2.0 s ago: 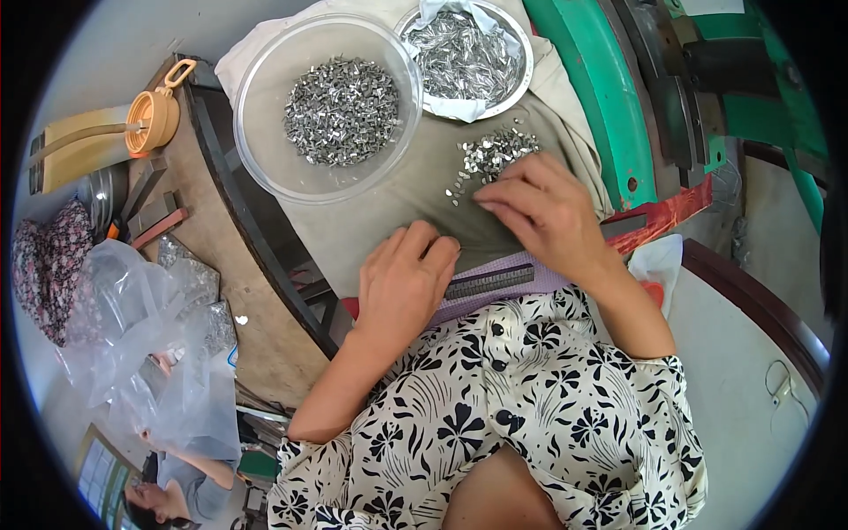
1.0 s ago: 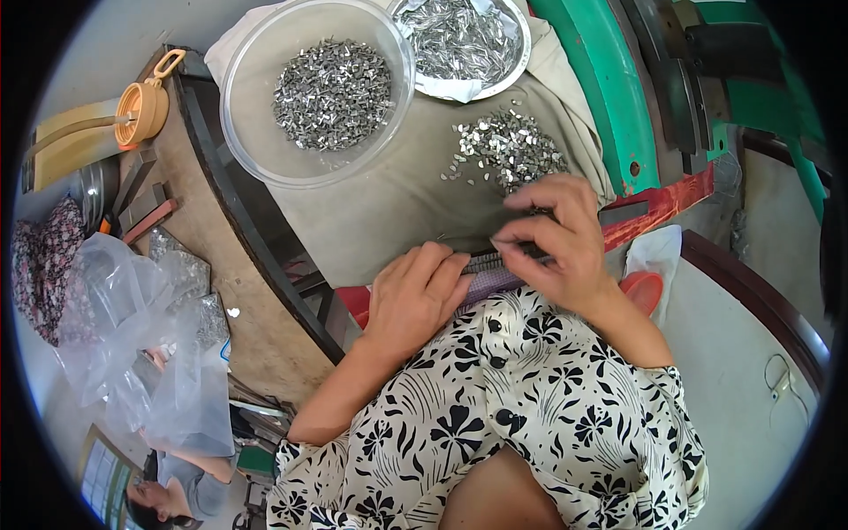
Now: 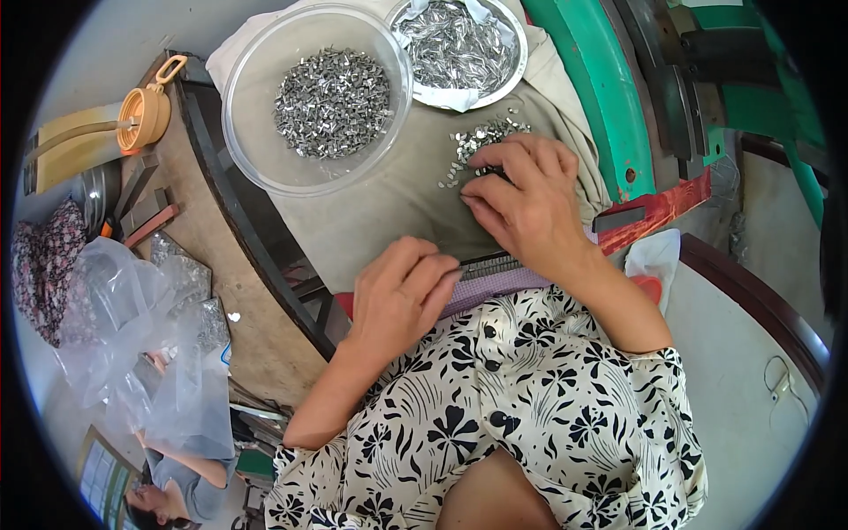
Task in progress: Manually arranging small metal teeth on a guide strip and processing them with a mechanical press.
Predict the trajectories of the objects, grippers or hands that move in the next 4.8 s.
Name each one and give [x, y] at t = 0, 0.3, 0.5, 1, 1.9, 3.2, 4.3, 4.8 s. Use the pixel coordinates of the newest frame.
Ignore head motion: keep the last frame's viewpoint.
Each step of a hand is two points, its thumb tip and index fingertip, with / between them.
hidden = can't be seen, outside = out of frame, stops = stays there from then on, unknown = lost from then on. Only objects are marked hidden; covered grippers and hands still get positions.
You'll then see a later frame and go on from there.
left hand: [451, 276]/[447, 264] [465, 282]/[462, 270] [463, 281]/[464, 271] [428, 255]/[430, 243] [438, 262]/[434, 250] [462, 288]/[459, 274] [432, 204]/[427, 189] [442, 200]/[440, 189]
right hand: [476, 202]/[477, 195] [496, 247]/[502, 239] [496, 272]/[497, 263] [495, 269]/[489, 255] [482, 196]/[471, 184] [487, 273]/[495, 265] [494, 210]/[487, 195] [489, 220]/[491, 212]

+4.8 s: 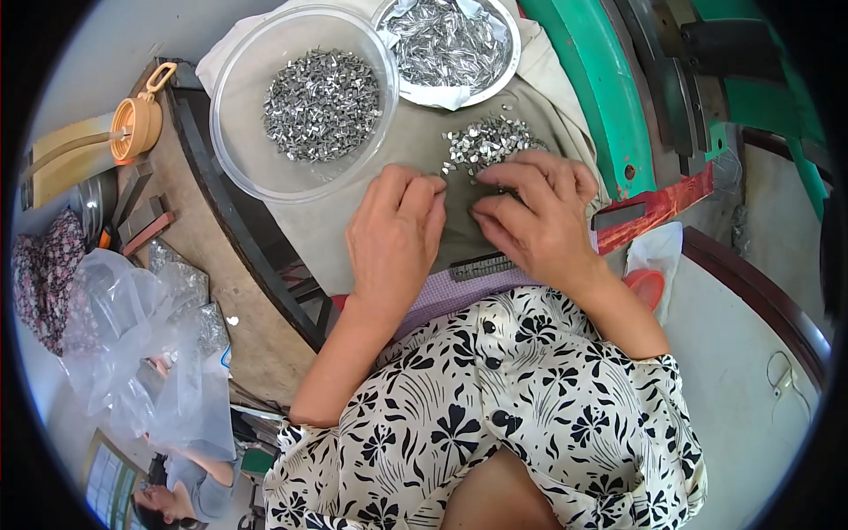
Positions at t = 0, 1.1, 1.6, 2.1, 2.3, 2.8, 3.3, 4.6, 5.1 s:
left hand: [437, 200]/[434, 189] [428, 268]/[427, 259] [475, 278]/[474, 268] [475, 276]/[473, 266] [470, 271]/[468, 262] [429, 193]/[429, 180] [427, 186]/[429, 172] [477, 273]/[476, 264] [509, 275]/[509, 266]
right hand: [485, 219]/[487, 212] [505, 212]/[492, 199] [493, 210]/[501, 202] [507, 275]/[505, 266] [509, 244]/[507, 234] [486, 186]/[480, 174] [515, 225]/[519, 216] [463, 204]/[459, 193] [539, 241]/[544, 233]

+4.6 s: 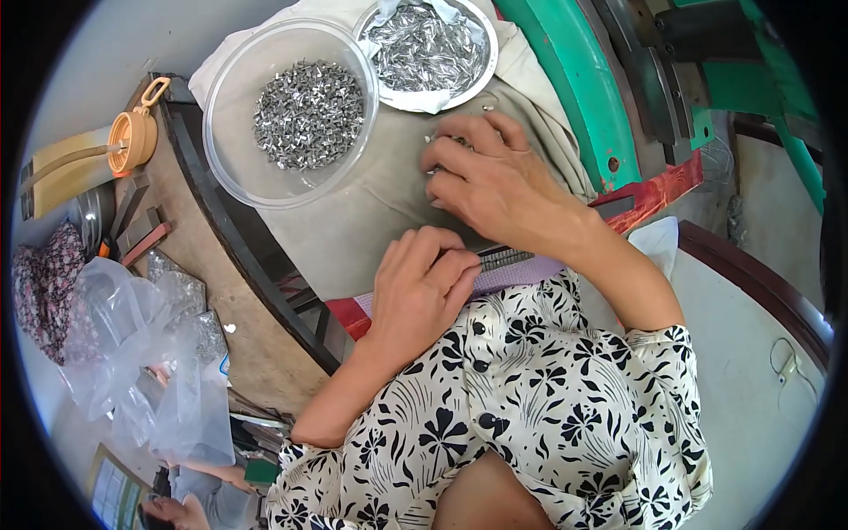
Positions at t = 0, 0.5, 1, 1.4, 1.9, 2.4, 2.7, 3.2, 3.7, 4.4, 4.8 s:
dark slotted metal guide strip: [494, 260] [494, 260] [494, 260] [494, 260] [489, 263] [486, 266] [474, 267] stops
left hand: [467, 273]/[466, 263] [499, 274]/[499, 264] [493, 275]/[490, 260] [480, 282]/[480, 258] [473, 279]/[470, 267] [474, 280]/[472, 269] [471, 279]/[471, 268] [418, 204]/[417, 192] [426, 187]/[426, 172] [429, 197]/[430, 186] [425, 205]/[423, 196]
right hand: [450, 205]/[446, 194] [528, 238]/[531, 229] [493, 210]/[489, 197] [455, 190]/[454, 181] [514, 267]/[516, 259] [459, 182]/[447, 170] [470, 198]/[466, 190] [457, 182]/[451, 169] [463, 183]/[465, 170] [517, 274]/[516, 263] [505, 273]/[503, 262]

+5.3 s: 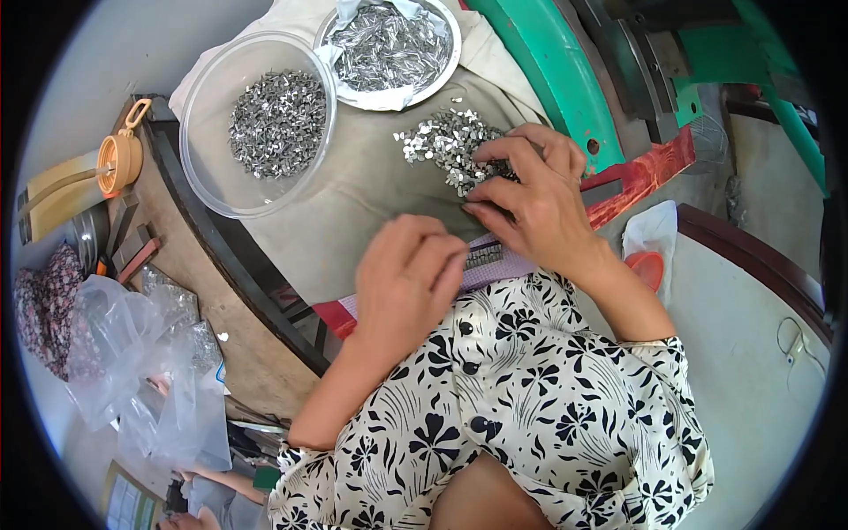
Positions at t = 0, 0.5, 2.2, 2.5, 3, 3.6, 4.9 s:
dark slotted metal guide strip: [474, 258] [474, 258] [474, 258] [474, 258] [456, 262] [450, 255] [435, 252]
left hand: [454, 256]/[451, 248] [495, 265]/[496, 253] [376, 282]/[367, 275] [390, 91]/[388, 71] [424, 286]/[418, 261] [405, 285]/[399, 264] [414, 283]/[399, 253]
right hand: [479, 211]/[482, 199] [510, 221]/[506, 207] [430, 260]/[427, 242] [438, 105]/[438, 89] [523, 255]/[522, 236] [503, 256]/[499, 233] [398, 82]/[395, 71]

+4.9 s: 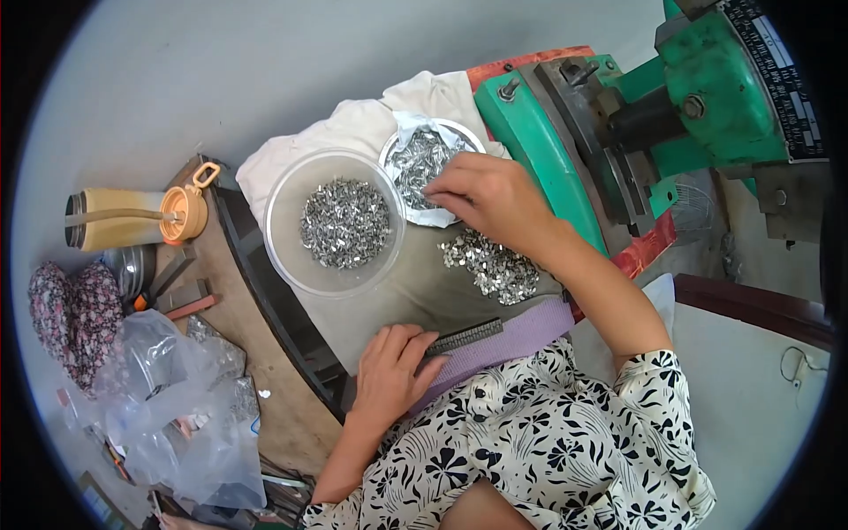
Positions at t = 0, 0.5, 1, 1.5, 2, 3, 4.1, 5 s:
small bunch of thin metal pins: hidden hidden [401, 184] [425, 158] [435, 155] [437, 191] [445, 325] [424, 342]
left hand: [441, 362]/[430, 337] [445, 358]/[435, 328] [447, 347]/[441, 324] [410, 209]/[404, 181] [425, 172]/[420, 165] [421, 325]/[419, 306] [430, 363]/[420, 341] [425, 361]/[424, 349]
right hand: [439, 202]/[437, 193] [413, 189]/[414, 186] [414, 190]/[416, 184] [429, 166]/[427, 164] [440, 153]/[426, 158] [441, 192]/[445, 187] [451, 324]/[451, 316] [433, 346]/[435, 334]

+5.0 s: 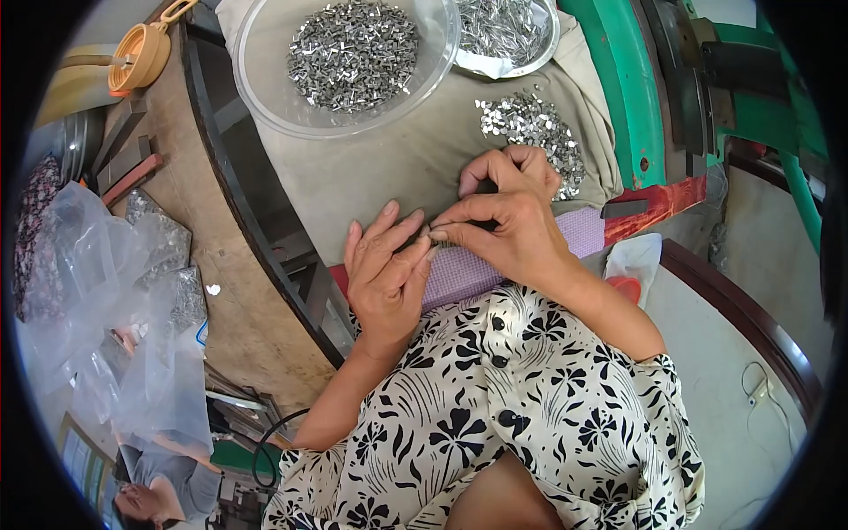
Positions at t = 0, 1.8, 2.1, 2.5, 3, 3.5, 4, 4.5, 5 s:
small bunch of thin metal pins: [431, 232] [461, 228] [464, 228] [460, 226] [485, 227] [489, 224] [509, 225] [516, 224] hidden
right hand: [442, 238]/[447, 223] [467, 236]/[468, 221] [471, 236]/[474, 220] [471, 233]/[478, 218] [494, 236]/[498, 221] [498, 231]/[502, 218] [517, 232]/[523, 218] [525, 230]/[528, 217] [556, 227]/[559, 213]

